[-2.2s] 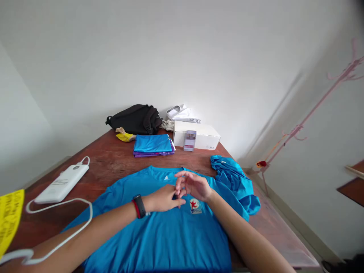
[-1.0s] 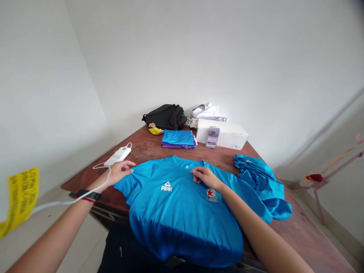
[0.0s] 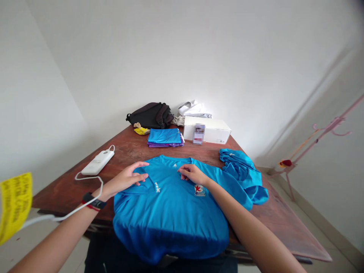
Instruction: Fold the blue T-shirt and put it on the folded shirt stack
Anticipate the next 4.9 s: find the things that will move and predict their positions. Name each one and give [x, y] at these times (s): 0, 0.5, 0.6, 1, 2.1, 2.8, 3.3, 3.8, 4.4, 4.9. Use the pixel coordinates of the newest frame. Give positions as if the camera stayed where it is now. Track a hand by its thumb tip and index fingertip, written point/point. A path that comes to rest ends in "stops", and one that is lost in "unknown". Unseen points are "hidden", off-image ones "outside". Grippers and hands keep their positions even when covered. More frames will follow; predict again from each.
left hand: [148, 174]/[150, 165] [121, 202]/[118, 187] [121, 202]/[118, 188] [123, 200]/[121, 199] [124, 213]/[126, 204] [120, 214]/[122, 208] [116, 211]/[118, 207] [108, 216]/[113, 212] [114, 223]/[123, 218] [123, 217]/[133, 198]
right hand: [178, 170]/[178, 174] [177, 170]/[179, 175] [177, 170]/[179, 175] [177, 170]/[178, 175] [178, 170]/[177, 174] [147, 180]/[147, 172] [143, 182]/[145, 174] [143, 179]/[149, 178] [144, 181]/[148, 174] [146, 176]/[148, 166]

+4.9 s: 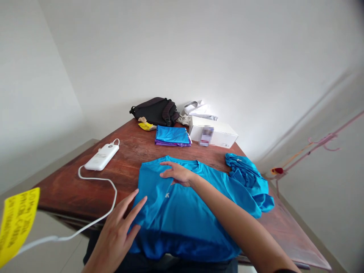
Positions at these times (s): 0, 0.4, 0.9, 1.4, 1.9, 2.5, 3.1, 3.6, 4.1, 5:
blue T-shirt with star logo: [181, 208] [181, 207] [180, 206] [180, 204] [179, 204] [179, 204] [173, 196] stops
left hand: [135, 219]/[146, 199] [145, 238]/[149, 207] [149, 167]/[149, 162] [149, 166]/[144, 168] [148, 164]/[145, 159] [147, 161]/[146, 159] [148, 154]/[147, 147] [158, 192]/[163, 175] [209, 224]/[215, 203] [229, 175]/[228, 181]
right hand: [159, 177]/[159, 165] [165, 183]/[163, 175] [167, 185]/[168, 176] [168, 185]/[175, 181] [196, 169]/[200, 176] [217, 174]/[220, 173] [210, 163]/[215, 165] [232, 181]/[239, 183] [230, 170]/[231, 173] [233, 178]/[230, 172]

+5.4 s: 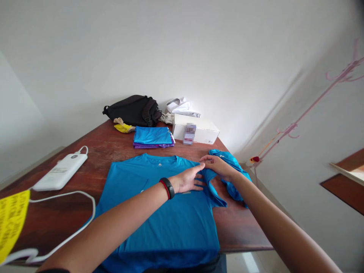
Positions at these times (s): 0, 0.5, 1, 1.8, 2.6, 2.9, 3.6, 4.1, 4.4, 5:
left hand: [205, 164]/[207, 172] [198, 173]/[194, 169] [192, 163]/[194, 167] [189, 173]/[185, 163] [205, 167]/[206, 172] unknown
right hand: [200, 165]/[200, 162] [197, 159]/[197, 160] [211, 205]/[212, 187] [211, 198]/[204, 189] [207, 203]/[202, 201] [206, 203]/[201, 201] [205, 203]/[202, 200] [207, 180]/[206, 183] [200, 162]/[201, 166] [199, 163]/[197, 160]

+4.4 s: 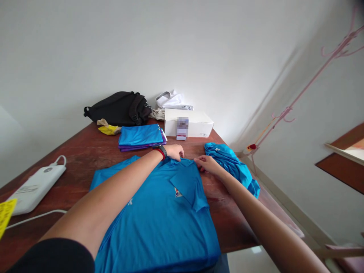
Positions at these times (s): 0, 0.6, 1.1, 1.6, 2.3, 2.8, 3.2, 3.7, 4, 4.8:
left hand: [186, 158]/[185, 155] [175, 160]/[181, 160] [192, 160]/[193, 160] [190, 155]/[194, 155] [192, 162]/[194, 159] [177, 161]/[177, 154] [179, 160]/[168, 160] [176, 153]/[170, 157] [175, 153]/[171, 157] [192, 178]/[186, 167]
right hand: [194, 159]/[196, 163] [193, 161]/[191, 157] [196, 161]/[193, 156] [197, 161]/[195, 156] [198, 160]/[195, 156] [197, 160]/[196, 157] [197, 160]/[196, 157] [197, 159]/[195, 158] [192, 161]/[192, 159] [195, 159]/[195, 161]

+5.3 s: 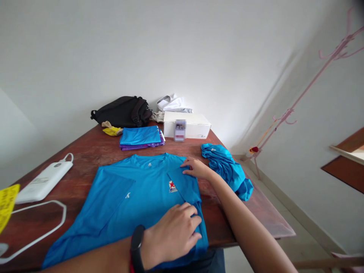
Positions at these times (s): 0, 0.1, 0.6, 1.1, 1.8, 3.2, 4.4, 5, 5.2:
left hand: [205, 240]/[205, 228] [205, 243]/[205, 220] [216, 239]/[208, 203] [212, 233]/[205, 195] [209, 233]/[208, 215] [178, 177]/[170, 159] [187, 190]/[186, 180] [196, 207]/[194, 183] [196, 209]/[195, 185]
right hand: [183, 172]/[179, 167] [182, 172]/[178, 166] [182, 167]/[179, 168] [180, 165]/[179, 162] [176, 180]/[182, 180] [194, 148]/[188, 154] [178, 171]/[177, 160] [179, 165]/[177, 155] [178, 168]/[179, 159]

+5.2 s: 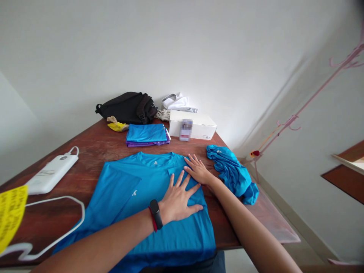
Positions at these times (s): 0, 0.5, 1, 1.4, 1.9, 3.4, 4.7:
left hand: [204, 211]/[202, 186] [205, 235]/[206, 201] [145, 175]/[147, 174] [139, 178]/[138, 177] [139, 179]/[140, 177] [142, 177]/[145, 162] unknown
right hand: [184, 168]/[184, 159] [183, 172]/[185, 159] [174, 177]/[170, 170] [172, 174]/[169, 170] [170, 171]/[172, 172] [167, 186]/[163, 170] unknown

